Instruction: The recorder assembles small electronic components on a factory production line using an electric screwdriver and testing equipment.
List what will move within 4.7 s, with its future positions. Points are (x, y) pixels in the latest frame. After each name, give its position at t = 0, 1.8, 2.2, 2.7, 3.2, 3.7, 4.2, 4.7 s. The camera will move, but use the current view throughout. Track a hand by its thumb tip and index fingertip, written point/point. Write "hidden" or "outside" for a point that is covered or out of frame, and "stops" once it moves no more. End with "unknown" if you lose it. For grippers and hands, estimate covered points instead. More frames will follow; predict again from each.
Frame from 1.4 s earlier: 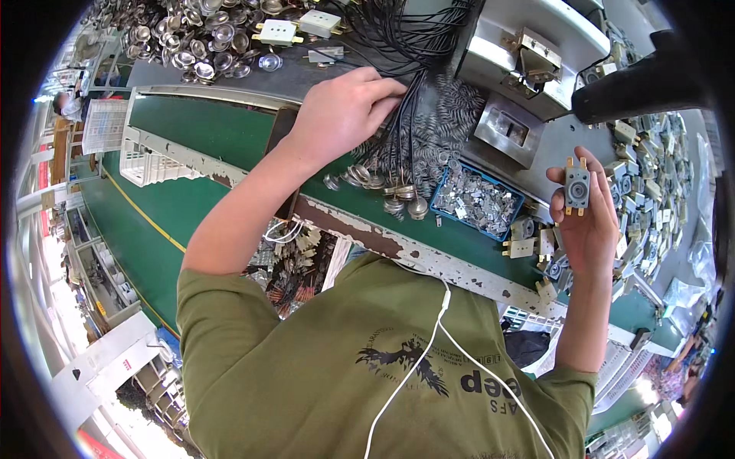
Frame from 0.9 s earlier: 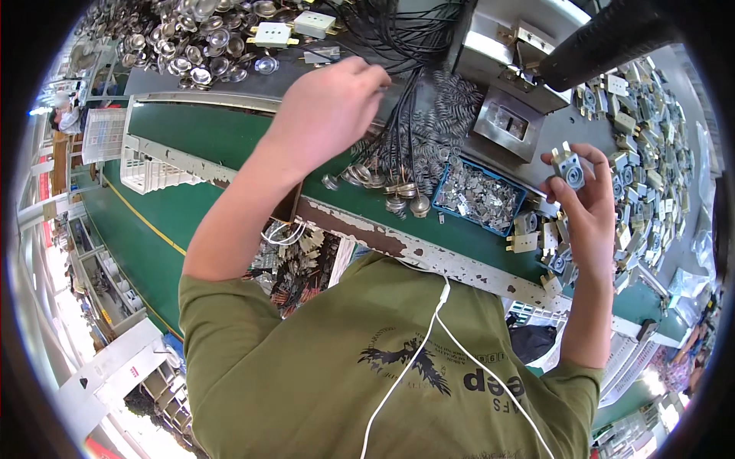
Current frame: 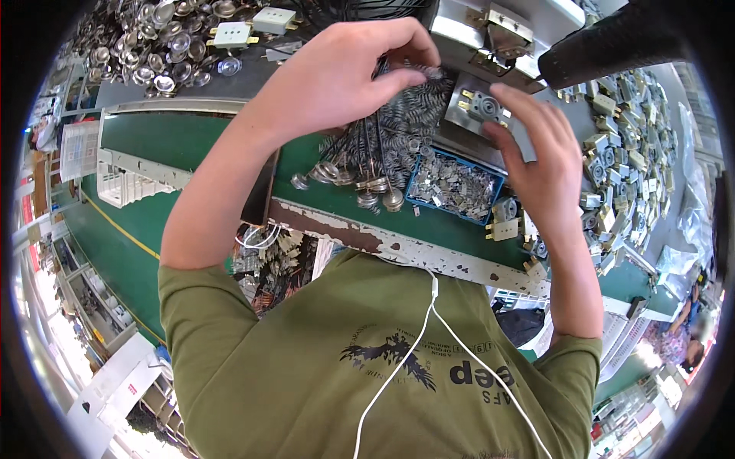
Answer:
left hand: (416, 77)/(425, 58) (328, 136)/(333, 132) (317, 129)/(327, 123) (344, 93)/(337, 88) (360, 106)/(321, 110) (353, 98)/(313, 102) (357, 114)/(319, 111) (398, 36)/(394, 17)
right hand: (490, 122)/(487, 84) (417, 217)/(415, 186) (361, 159)/(378, 146) (339, 159)/(353, 137) (368, 146)/(364, 123) (364, 118)/(365, 120) (411, 151)/(396, 134) (482, 136)/(470, 140)

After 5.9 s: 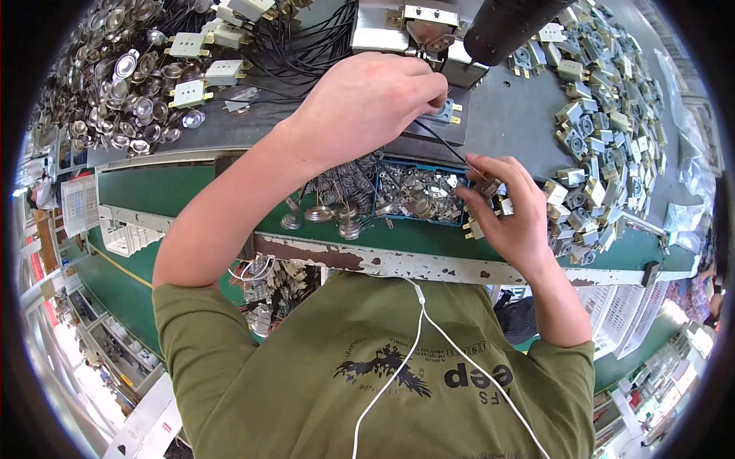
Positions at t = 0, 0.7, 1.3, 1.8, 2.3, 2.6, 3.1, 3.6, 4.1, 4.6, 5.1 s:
round metal capsule with black-sleeved tube: (489, 187) (503, 159) (474, 127) (463, 126) (439, 142) (435, 157) (431, 103) (434, 106) stops
black electric screwdriver: (511, 17) (511, 17) (511, 17) (511, 17) (511, 17) (511, 17) (511, 17) (583, 47) outside outside outside
left hand: (429, 108)/(428, 98) (428, 139)/(427, 123) (407, 127)/(407, 110) (410, 128)/(408, 118) (414, 150)/(395, 132) (403, 163)/(413, 143) (417, 118)/(434, 92) (423, 118)/(436, 96) (424, 117)/(437, 98) (422, 120)/(436, 100) (424, 114)/(441, 97)
right hand: (463, 193)/(468, 156) (487, 169)/(488, 135) (482, 131)/(457, 104) (483, 122)/(459, 109) (447, 158)/(440, 123) (479, 142)/(466, 110) (643, 58)/(642, 14) unknown

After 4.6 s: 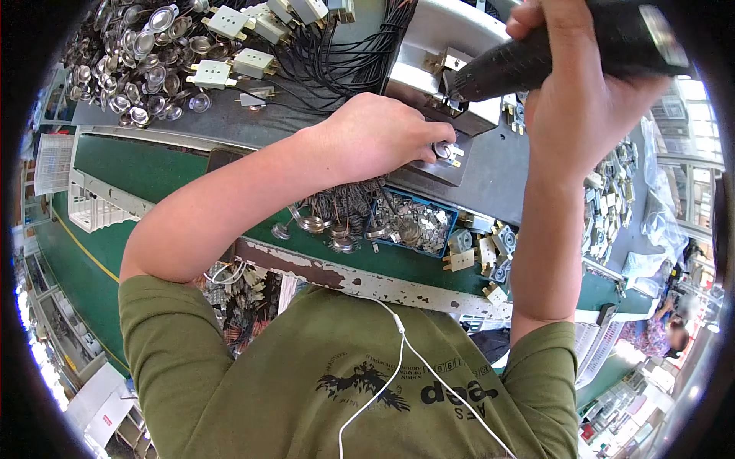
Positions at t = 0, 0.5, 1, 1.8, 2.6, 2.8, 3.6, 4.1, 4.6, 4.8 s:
black electric screwdriver: (568, 52) (557, 72) (574, 121) (555, 127) (566, 135) (592, 166) (582, 65) (570, 99) (556, 107) (553, 95)
left hand: (426, 157)/(440, 141) (429, 153)/(446, 139) (428, 156)/(443, 137) (433, 157)/(445, 138) (438, 214)/(438, 213) (436, 227)/(432, 226) (433, 226)/(437, 221) (413, 154)/(422, 144) (416, 158)/(416, 147) (416, 157)/(417, 148)
right hand: outside outside (570, 57)/(583, 61) (539, 59)/(552, 59) (606, 120)/(620, 119) (642, 142)/(654, 140) (566, 2)/(587, 5) (558, 21)/(588, 18) (527, 33)/(578, 26) (515, 31)/(572, 22)

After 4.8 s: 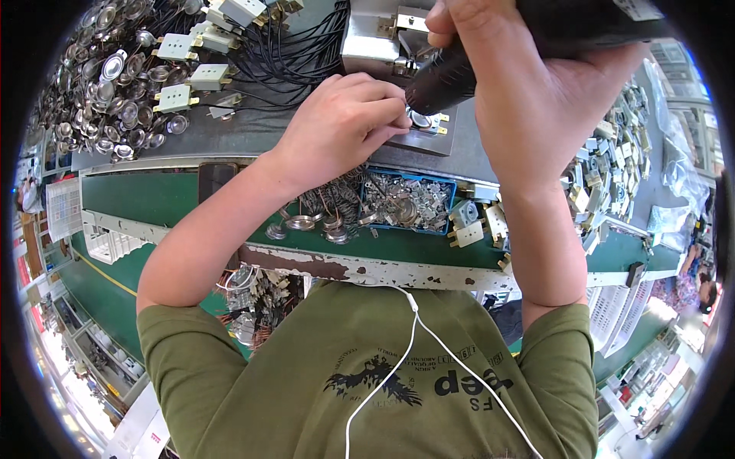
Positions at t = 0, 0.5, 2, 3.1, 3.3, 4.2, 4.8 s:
grey thermostat housing with brass terminals: (425, 122) (425, 122) (209, 50) stops
grey thermostat housing with brass terminals: hidden hidden hidden (491, 141) (442, 118) (417, 114) (427, 118)
black electric screwdriver: (528, 32) (496, 34) outside stops
left hand: (395, 131)/(393, 121) (404, 118)/(393, 99) (194, 45)/(193, 29) (399, 80)/(389, 61) (362, 69)/(358, 49) (307, 61)/(315, 40) (327, 67)/(326, 48)
right hand: outside outside (594, 144)/(607, 121) (498, 163)/(491, 147) (455, 138)/(450, 102) (440, 130)/(422, 108) (407, 163)/(406, 136)

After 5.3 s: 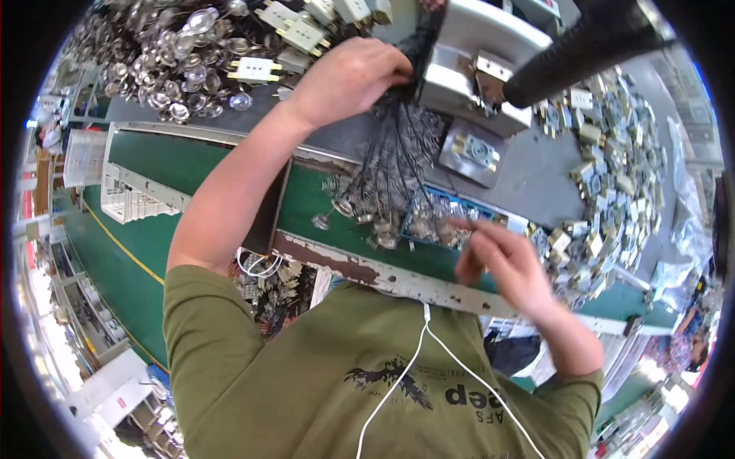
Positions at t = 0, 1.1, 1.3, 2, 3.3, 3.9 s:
round metal capsule with black-sleeved tube: hidden (527, 221) (532, 205) (534, 164) (461, 204) (474, 145)
left hand: (401, 79)/(404, 68) (473, 176)/(486, 156) (477, 191)/(480, 171) (471, 174)/(471, 166) (435, 206)/(475, 193) (463, 158)/(470, 136)
right hand: (479, 234)/(456, 222) (501, 225)/(515, 193) (508, 213)/(522, 186) (544, 173)/(531, 142) (491, 185)/(500, 140) (657, 99)/(676, 72)

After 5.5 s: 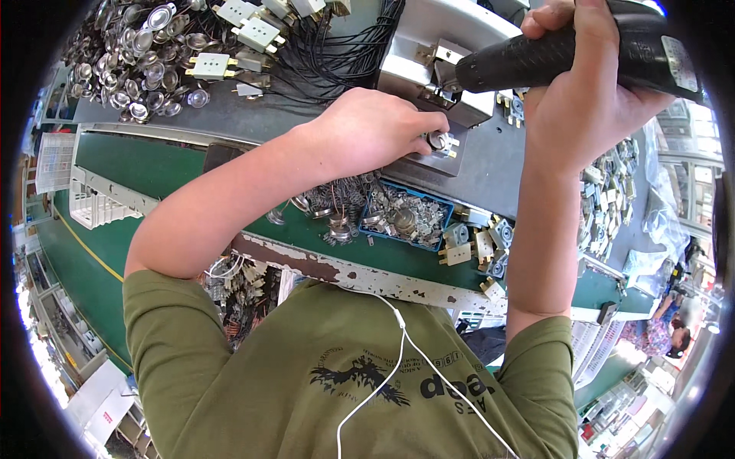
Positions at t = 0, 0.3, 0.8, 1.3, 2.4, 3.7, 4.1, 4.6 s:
black electric screwdriver: (574, 55) (565, 46) (518, 21) (556, 66) (550, 104) (557, 126) (597, 154) (584, 73)
left hand: (423, 148)/(432, 130) (422, 147)/(432, 131) (423, 147)/(431, 131) (426, 151)/(431, 132) (424, 145)/(435, 124) (361, 249)/(362, 244) (362, 250)/(380, 241) (419, 215)/(429, 210)
right hand: outside outside outside outside (525, 47)/(541, 42) (600, 146)/(615, 141) (639, 149)/(658, 146) (595, 11)/(621, 17)

